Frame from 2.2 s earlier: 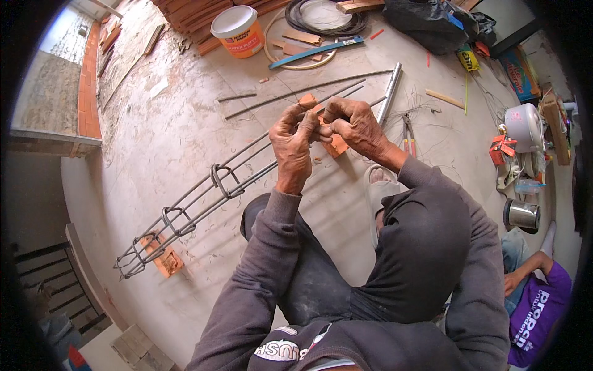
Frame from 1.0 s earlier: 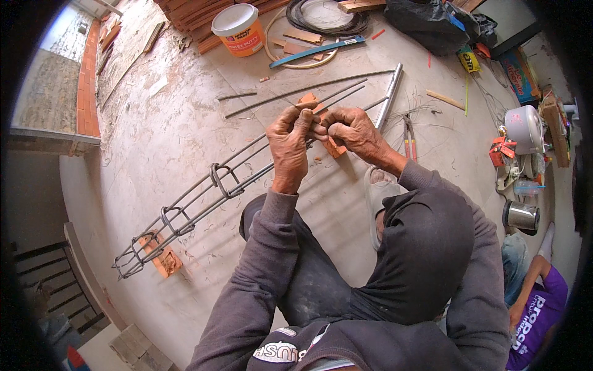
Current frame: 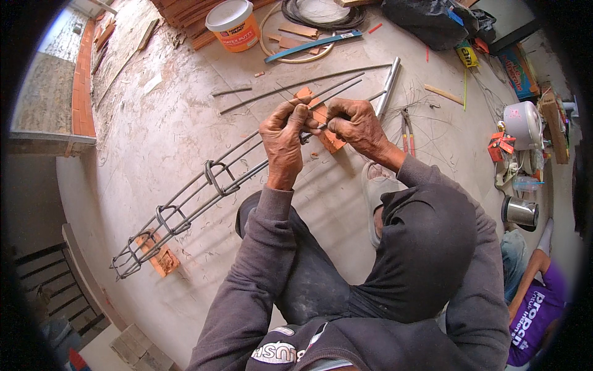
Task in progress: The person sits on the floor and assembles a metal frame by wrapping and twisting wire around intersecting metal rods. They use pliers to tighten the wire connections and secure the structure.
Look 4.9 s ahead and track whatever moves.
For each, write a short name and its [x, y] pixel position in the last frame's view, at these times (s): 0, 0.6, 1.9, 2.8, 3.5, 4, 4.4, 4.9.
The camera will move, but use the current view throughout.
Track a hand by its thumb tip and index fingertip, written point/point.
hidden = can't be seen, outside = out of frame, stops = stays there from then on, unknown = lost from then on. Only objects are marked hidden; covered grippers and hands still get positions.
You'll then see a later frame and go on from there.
thin metal tie wire: [316, 126] [313, 126] [299, 160] [316, 201] [302, 235] [395, 115] [345, 88] [314, 140]
left hand: [304, 106]/[309, 100] [305, 105]/[308, 100] [104, 169]/[108, 168] [51, 219]/[48, 208] [116, 201]/[110, 172] [219, 91]/[231, 84] [287, 92]/[301, 91] [257, 100]/[269, 95]
right hand: [334, 121]/[333, 124] [327, 130]/[325, 133] [408, 157]/[410, 152] [378, 189]/[374, 189] [426, 148]/[424, 146] [522, 92]/[514, 83] [374, 115]/[363, 116] [350, 152]/[341, 155]

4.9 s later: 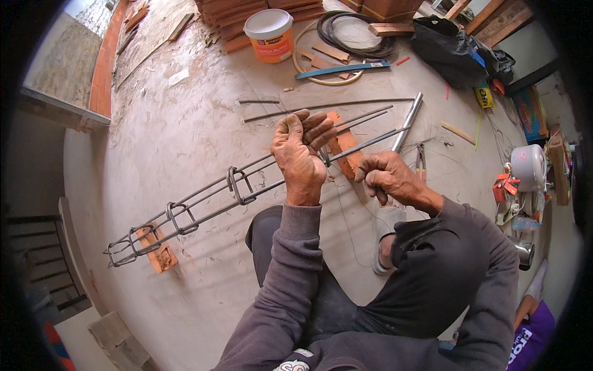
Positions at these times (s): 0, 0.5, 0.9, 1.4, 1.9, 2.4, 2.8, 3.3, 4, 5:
thin metal tie wire: [341, 165] [336, 169] [337, 164] [322, 149] [316, 144] [325, 134] [330, 125] [336, 119] [328, 133] [342, 107]
left hand: [293, 117]/[304, 113] [292, 114]/[304, 110] [288, 114]/[304, 107] [285, 114]/[299, 110] [268, 113]/[279, 103] [268, 115]/[279, 107] [274, 110]/[290, 106] [297, 110]/[310, 112] [281, 114]/[295, 112] [294, 106]/[315, 109]
right hand: [373, 181]/[363, 182] [364, 187]/[358, 190] [358, 183]/[356, 185] [340, 159]/[334, 165] [336, 158]/[336, 166] [348, 132]/[350, 133] [353, 127]/[359, 125] [362, 91]/[367, 92] [363, 150]/[367, 147] [366, 88]/[371, 91]

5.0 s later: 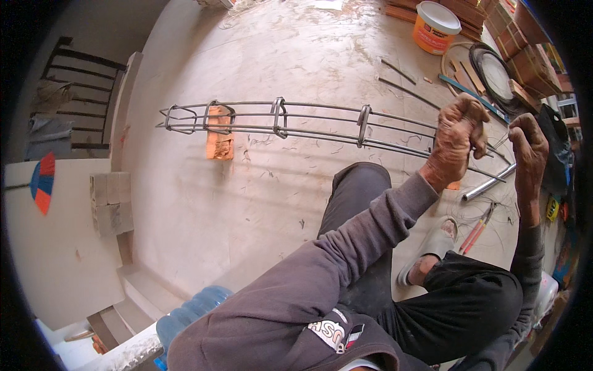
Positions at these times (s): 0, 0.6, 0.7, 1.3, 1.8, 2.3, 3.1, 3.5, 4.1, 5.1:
thin metal tie wire: [496, 132] [471, 138] [475, 139] [484, 146] [462, 139] [389, 59] [470, 125] [461, 138] [441, 149] [456, 135]
left hand: [475, 103]/[483, 117] [445, 74]/[459, 74] [459, 83]/[474, 84] [479, 104]/[492, 121] [397, 58]/[408, 68] [393, 62]/[401, 64] [439, 79]/[449, 86] [420, 71]/[431, 84] [410, 64]/[425, 78] [439, 80]/[447, 74]
right hand: [512, 132]/[514, 137] [483, 170]/[478, 177] [484, 164]/[479, 173] [483, 164]/[481, 166] [521, 198]/[520, 181] [551, 196]/[549, 173] [493, 125]/[491, 129] [480, 169]/[481, 174] [449, 188]/[450, 189] [469, 149]/[464, 158]

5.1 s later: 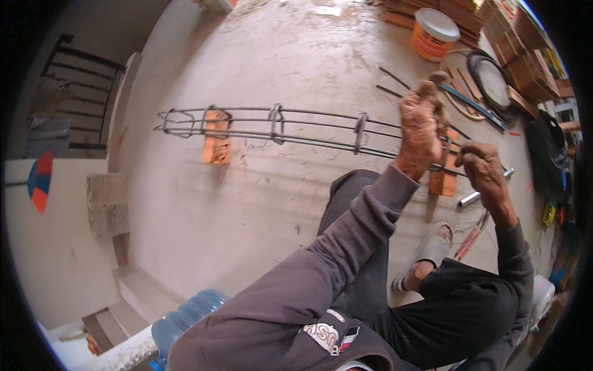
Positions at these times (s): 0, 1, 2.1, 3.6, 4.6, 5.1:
thin metal tie wire: [451, 141] [458, 143] [458, 134] [433, 146] [444, 145] [461, 126]
left hand: [435, 86]/[443, 80] [421, 85]/[434, 90] [437, 92]/[442, 102] [382, 74]/[395, 79] [400, 77]/[418, 79] [432, 85]/[448, 91]
right hand: [465, 155]/[459, 164] [473, 162]/[475, 162] [474, 126]/[477, 126] [466, 193]/[468, 193] [467, 165]/[472, 168] [487, 97]/[489, 98]

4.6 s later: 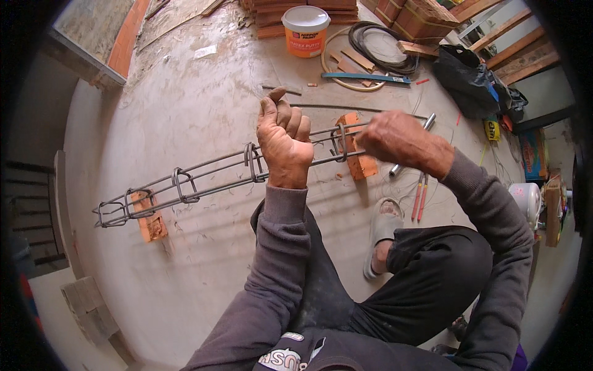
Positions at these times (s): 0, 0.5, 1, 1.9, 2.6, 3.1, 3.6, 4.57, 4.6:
thin metal tie wire: [332, 137] [337, 112] [323, 140] [326, 154] [336, 156] [339, 124] [322, 94] [316, 102] [313, 101]
left hand: [263, 96]/[282, 89] [288, 90]/[308, 86] [253, 94]/[272, 79] [274, 96]/[286, 95] [290, 95]/[300, 100] [295, 96]/[304, 103] [288, 96]/[291, 83] [305, 99]/[306, 93] [296, 96]/[297, 91]
right hand: [366, 143]/[374, 142] [355, 68]/[359, 68] [358, 159]/[366, 157] [364, 166]/[370, 164] [366, 173]/[371, 169] [357, 95]/[362, 97] [348, 93]/[358, 83] [329, 114]/[339, 111] [333, 113]/[342, 111]

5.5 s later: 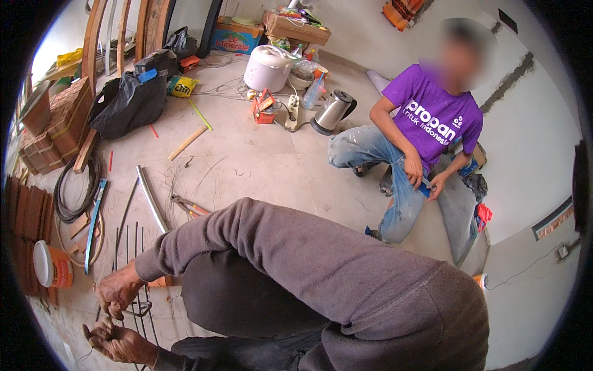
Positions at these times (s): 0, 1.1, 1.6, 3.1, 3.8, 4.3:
thin metal tie wire: [104, 320] [105, 321] [112, 306] [105, 335] [93, 344] [93, 347]
left hand: [98, 326]/[94, 324] [99, 326]/[102, 329] [102, 324]/[102, 321] [95, 351]/[92, 341] [93, 343]/[98, 340] [94, 347]/[98, 344]
right hand: [120, 318]/[119, 318] [122, 304]/[123, 297] [116, 278]/[112, 276] [108, 310]/[104, 305] [111, 322]/[109, 316] [134, 325]/[132, 320]

